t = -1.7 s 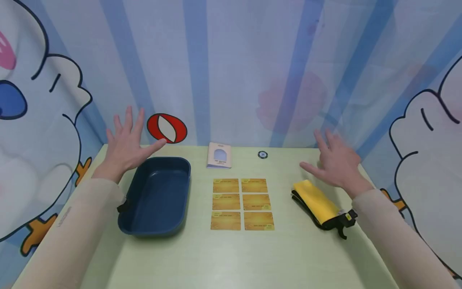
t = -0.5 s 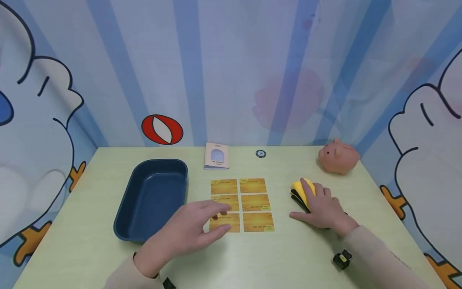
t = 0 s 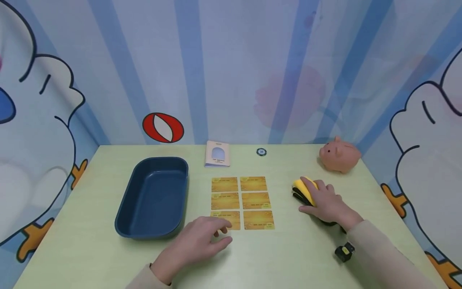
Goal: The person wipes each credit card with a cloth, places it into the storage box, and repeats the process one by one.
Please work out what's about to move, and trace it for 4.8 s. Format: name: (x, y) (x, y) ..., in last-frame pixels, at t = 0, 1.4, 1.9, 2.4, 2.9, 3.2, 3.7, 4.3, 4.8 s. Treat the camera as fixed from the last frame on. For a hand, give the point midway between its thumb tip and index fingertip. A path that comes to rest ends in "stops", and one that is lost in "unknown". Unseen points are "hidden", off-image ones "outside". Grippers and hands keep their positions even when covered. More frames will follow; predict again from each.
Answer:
yellow and black cloth: (309, 196) (309, 194) (309, 194) (309, 194) (309, 194) (307, 192) (303, 190) (293, 187) (272, 189)
gold credit card: (227, 220) (227, 220) (227, 220) (226, 222) (226, 222) (226, 222) (225, 222) (225, 212) (238, 203)
left hand: (231, 227) (217, 213) (217, 211) (221, 215) (222, 215) (221, 216) (221, 216) (224, 207) (235, 197)
right hand: (294, 189) (301, 189) (301, 188) (303, 187) (302, 187) (299, 187) (295, 182) (284, 179) (263, 180)

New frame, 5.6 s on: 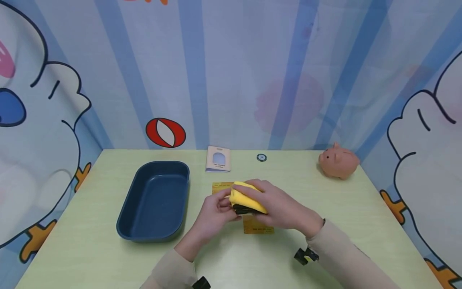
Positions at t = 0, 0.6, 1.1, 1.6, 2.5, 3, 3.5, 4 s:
yellow and black cloth: (248, 200) (245, 199) (252, 197) (256, 195) (274, 189) (276, 187) (274, 185) (272, 185)
gold credit card: (233, 203) (234, 200) (235, 197) (235, 197) (237, 196) (240, 198) (240, 199) (241, 190)
left hand: (239, 195) (238, 192) (234, 191) (231, 189) (229, 190) (230, 194) (229, 194) (231, 190)
right hand: (240, 197) (235, 198) (243, 197) (249, 194) (267, 184) (267, 181) (265, 180) (264, 180)

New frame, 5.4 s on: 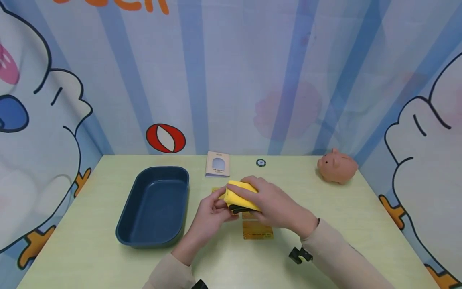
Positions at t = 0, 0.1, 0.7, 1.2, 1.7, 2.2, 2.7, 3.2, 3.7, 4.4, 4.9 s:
yellow and black cloth: (243, 198) (241, 199) (239, 199) (242, 197) (251, 196) (259, 194) (268, 194) (270, 196) (269, 197) (268, 200) (267, 201)
gold credit card: hidden hidden hidden (227, 196) (230, 196) (226, 196) (206, 188) (174, 175) (167, 183) (170, 189) (169, 191)
left hand: (233, 192) (233, 191) (234, 191) (230, 189) (223, 188) (216, 187) (198, 180) (169, 169) (163, 176) (169, 184) (167, 184)
right hand: (237, 194) (237, 194) (230, 198) (235, 196) (243, 194) (249, 193) (257, 193) (259, 194) (258, 195) (257, 198) (256, 199)

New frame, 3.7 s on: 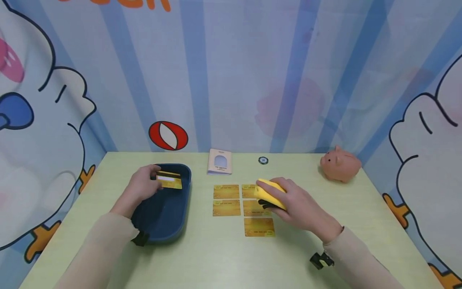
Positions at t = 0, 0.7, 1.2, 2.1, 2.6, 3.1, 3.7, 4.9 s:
gold credit card: (169, 181) (172, 187) (172, 188) stops
left hand: (166, 173) (171, 181) (169, 182) (171, 178) (180, 169) (213, 186) (228, 203) (222, 200)

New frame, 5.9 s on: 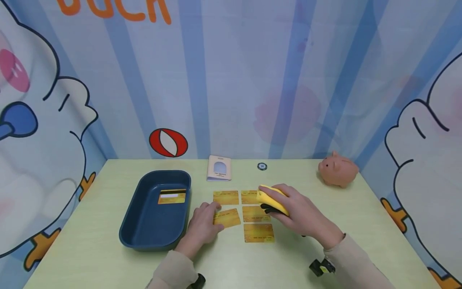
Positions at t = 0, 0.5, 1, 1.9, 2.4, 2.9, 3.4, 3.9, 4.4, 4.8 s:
yellow and black cloth: (273, 201) (272, 201) (272, 201) (265, 197) (246, 200) (242, 202) (240, 201) (246, 199) (254, 197) (258, 199)
gold credit card: (227, 218) (227, 217) (223, 214) (235, 205) (231, 206) (230, 204) (229, 202) (228, 199) (234, 198) (232, 197)
left hand: (223, 212) (223, 211) (220, 206) (229, 198) (235, 198) (236, 197) (236, 197) (233, 193) (228, 190) (225, 189)
right hand: (261, 198) (261, 198) (260, 198) (253, 194) (237, 197) (234, 200) (230, 201) (237, 199) (244, 197) (247, 198)

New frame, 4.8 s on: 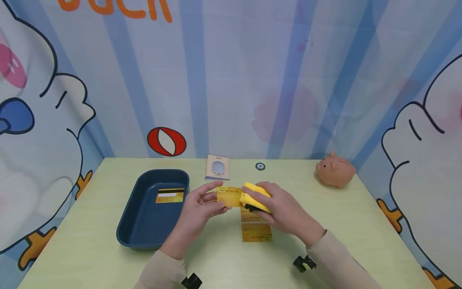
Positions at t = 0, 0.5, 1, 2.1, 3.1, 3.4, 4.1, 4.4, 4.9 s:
yellow and black cloth: (256, 198) (263, 200) (270, 199) (269, 196) (241, 198) (238, 200) (232, 197) (236, 197) (248, 197)
left hand: (224, 188) (222, 189) (224, 193) (226, 199) (229, 192) (232, 193) (229, 194) (229, 190) (224, 188)
right hand: (246, 197) (252, 198) (257, 197) (256, 194) (233, 197) (229, 198) (223, 198) (227, 197) (237, 196)

